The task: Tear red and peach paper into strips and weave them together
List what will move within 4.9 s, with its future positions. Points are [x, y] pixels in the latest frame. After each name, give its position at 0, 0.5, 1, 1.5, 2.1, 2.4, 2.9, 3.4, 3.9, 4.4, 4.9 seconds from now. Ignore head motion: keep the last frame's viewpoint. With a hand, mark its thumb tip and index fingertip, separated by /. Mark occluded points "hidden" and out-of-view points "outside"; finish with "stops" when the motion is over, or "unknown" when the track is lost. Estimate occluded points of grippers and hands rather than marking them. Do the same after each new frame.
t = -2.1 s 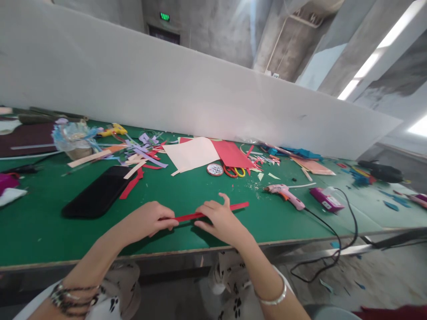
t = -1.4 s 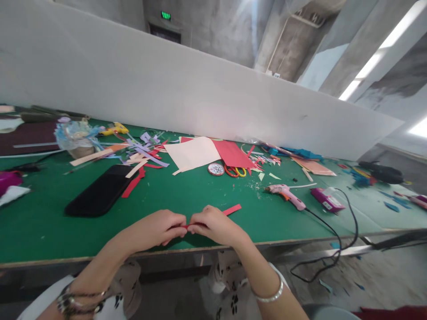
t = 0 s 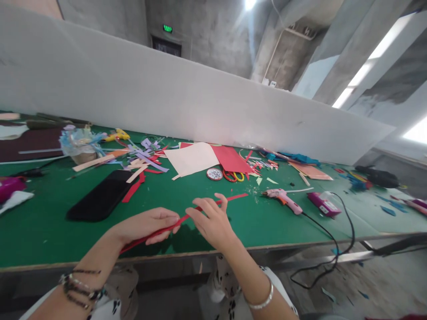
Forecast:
long red paper strip: [185, 218] [192, 220] [180, 217] [181, 214] [140, 228] [146, 225] [185, 205] [176, 225] [187, 221] [179, 213] [170, 208]
left hand: [181, 215]/[175, 233] [189, 224]/[183, 232] [167, 218]/[158, 230] [171, 213]/[164, 225] [186, 221]/[184, 224] [185, 216]/[180, 222] [152, 202]/[148, 209] [189, 224]/[192, 216] [190, 219]/[184, 230] [180, 212]/[176, 221] [168, 206]/[165, 214]
right hand: [193, 215]/[185, 213] [195, 220]/[195, 225] [218, 212]/[216, 218] [241, 196]/[237, 199] [189, 221]/[190, 226] [193, 217]/[195, 226] [230, 205]/[235, 214] [211, 219]/[208, 224] [195, 223]/[193, 228] [217, 212]/[217, 219] [230, 198]/[224, 196]

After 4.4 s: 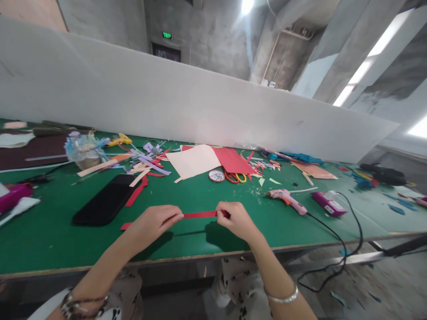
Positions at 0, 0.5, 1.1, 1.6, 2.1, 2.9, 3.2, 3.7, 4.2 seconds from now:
long red paper strip: [183, 216] [173, 211] [138, 246] [153, 226] [185, 210] [180, 226] [190, 227] [191, 225] [191, 215]
left hand: [184, 215]/[179, 224] [171, 209]/[168, 217] [191, 225]/[188, 228] [188, 215]/[184, 224] [155, 207]/[151, 214] [183, 226]/[176, 235] [191, 229]/[183, 239] [188, 224]/[179, 239] [169, 215]/[157, 232]
right hand: [220, 214]/[221, 222] [233, 200]/[227, 198] [192, 233]/[197, 229] [203, 218]/[207, 231] [233, 209]/[238, 219] [215, 217]/[209, 222] [198, 228]/[193, 231] [214, 223]/[213, 229] [240, 208]/[242, 214]

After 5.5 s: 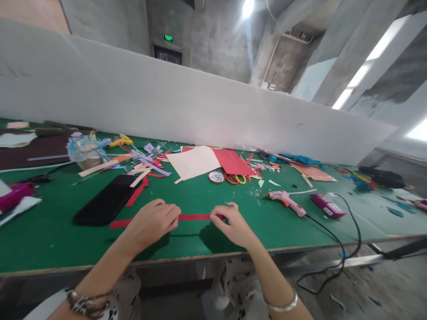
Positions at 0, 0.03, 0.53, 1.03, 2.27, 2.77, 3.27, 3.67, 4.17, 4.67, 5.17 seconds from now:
long red paper strip: [172, 218] [175, 216] [206, 193] [191, 221] [186, 219] [186, 201] [175, 227] [188, 242] [194, 249] stops
left hand: [175, 212]/[172, 221] [172, 210]/[170, 220] [123, 194]/[126, 199] [191, 223]/[187, 231] [184, 218]/[182, 224] [155, 191]/[153, 195] [148, 185]/[146, 195] [179, 195]/[181, 199] [191, 204]/[187, 211] [185, 199]/[187, 204] [185, 199]/[190, 209]
right hand: [211, 216]/[212, 224] [213, 215]/[215, 223] [230, 207]/[230, 216] [210, 217]/[208, 220] [195, 221]/[193, 223] [214, 209]/[218, 224] [185, 231]/[188, 247] [179, 233]/[182, 212] [184, 227]/[183, 224] [183, 224]/[185, 220] [188, 219]/[194, 232]

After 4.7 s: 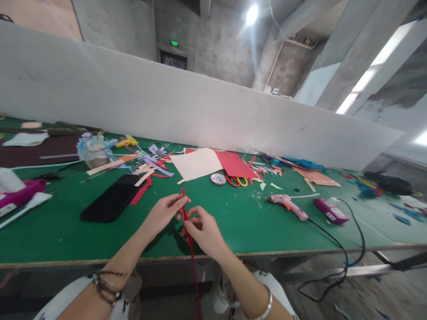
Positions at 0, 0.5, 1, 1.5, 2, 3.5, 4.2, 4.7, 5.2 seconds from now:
long red paper strip: [192, 248] [194, 250] [192, 255] [191, 260] [187, 261] [197, 255] [196, 252] [194, 248] [195, 245]
left hand: [188, 199]/[190, 204] [187, 199]/[192, 209] [195, 203]/[191, 217] [194, 202]/[187, 217] [196, 201]/[192, 215] [194, 201]/[192, 214] [196, 201]/[193, 215] [198, 203]/[196, 216] [200, 204]/[195, 216]
right hand: [185, 223]/[187, 219] [190, 218]/[196, 232] [195, 201]/[198, 213] [193, 202]/[197, 215] [200, 200]/[200, 214] [198, 202]/[198, 215] [196, 204]/[197, 216] [199, 201]/[199, 213] [202, 200]/[200, 212]

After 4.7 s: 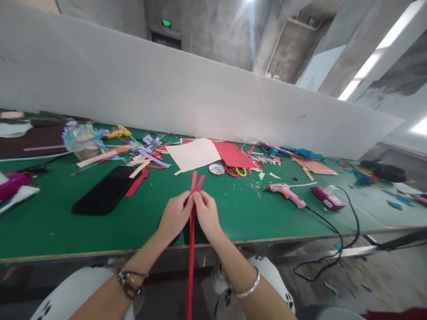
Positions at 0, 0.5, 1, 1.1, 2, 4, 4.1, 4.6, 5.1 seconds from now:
long red paper strip: [192, 238] [193, 236] [192, 241] [192, 239] [187, 236] [192, 172] [191, 176] [171, 207] [176, 208]
right hand: [196, 192]/[197, 203] [200, 191]/[197, 203] [196, 195]/[198, 207] [196, 195]/[198, 207] [192, 196]/[193, 207] [200, 156]/[197, 152] [199, 168]/[193, 167] [173, 192]/[173, 191] [175, 197]/[164, 191]

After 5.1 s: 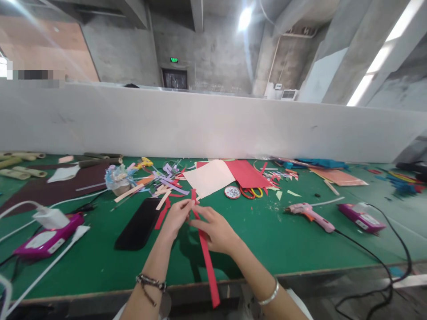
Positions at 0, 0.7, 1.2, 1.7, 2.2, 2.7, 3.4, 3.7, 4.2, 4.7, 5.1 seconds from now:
long red paper strip: [204, 242] [210, 247] [204, 248] [213, 248] [214, 250] [222, 251] [216, 253] [212, 253] [218, 249] [219, 249] [219, 252]
left hand: [198, 201]/[199, 207] [217, 210]/[215, 224] [219, 214]/[217, 231] [225, 220]/[224, 229] [219, 215]/[224, 229] [215, 214]/[214, 231] [212, 212]/[211, 224] [211, 211]/[209, 225] [213, 211]/[209, 224] stops
right hand: [201, 229]/[191, 225] [213, 207]/[204, 210] [213, 211]/[206, 216] [219, 208]/[217, 215] [216, 210]/[210, 212] [217, 208]/[216, 211] [214, 210]/[217, 221] [211, 211]/[217, 224] [216, 209]/[219, 221] stops

